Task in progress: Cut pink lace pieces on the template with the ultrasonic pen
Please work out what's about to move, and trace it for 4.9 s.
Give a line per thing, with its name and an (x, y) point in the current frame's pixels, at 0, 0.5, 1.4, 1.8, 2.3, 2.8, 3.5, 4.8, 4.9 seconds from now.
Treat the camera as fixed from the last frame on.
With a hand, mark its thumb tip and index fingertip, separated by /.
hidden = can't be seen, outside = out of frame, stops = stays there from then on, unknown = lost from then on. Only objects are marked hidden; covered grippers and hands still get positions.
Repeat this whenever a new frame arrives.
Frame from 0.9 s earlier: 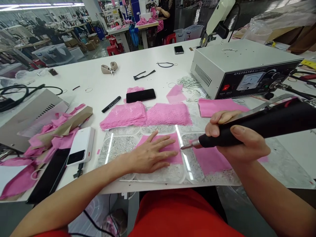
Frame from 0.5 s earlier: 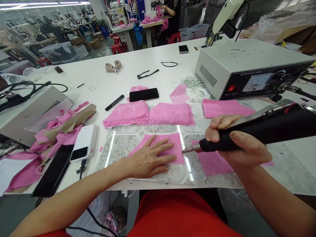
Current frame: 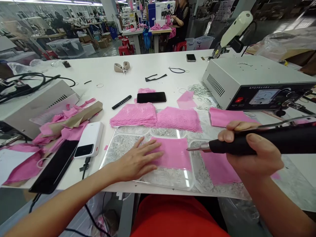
black ultrasonic cutting pen: (264, 141) (225, 128) (214, 128) (204, 126) (202, 128) (179, 130) (173, 131) (159, 143) (159, 143)
left hand: (156, 167)/(164, 155) (150, 164)/(157, 152) (147, 165)/(155, 152) (145, 166)/(152, 153) (144, 167)/(151, 154) (135, 176)/(144, 162) (136, 177)/(143, 164) (125, 188)/(137, 175) (126, 188)/(137, 175)
right hand: (244, 136)/(237, 131) (207, 125)/(204, 122) (197, 123)/(195, 121) (189, 123)/(188, 122) (188, 124)/(188, 125) (164, 127)/(165, 125) (161, 129)/(162, 128) (148, 140)/(148, 137) (147, 141)/(147, 138)

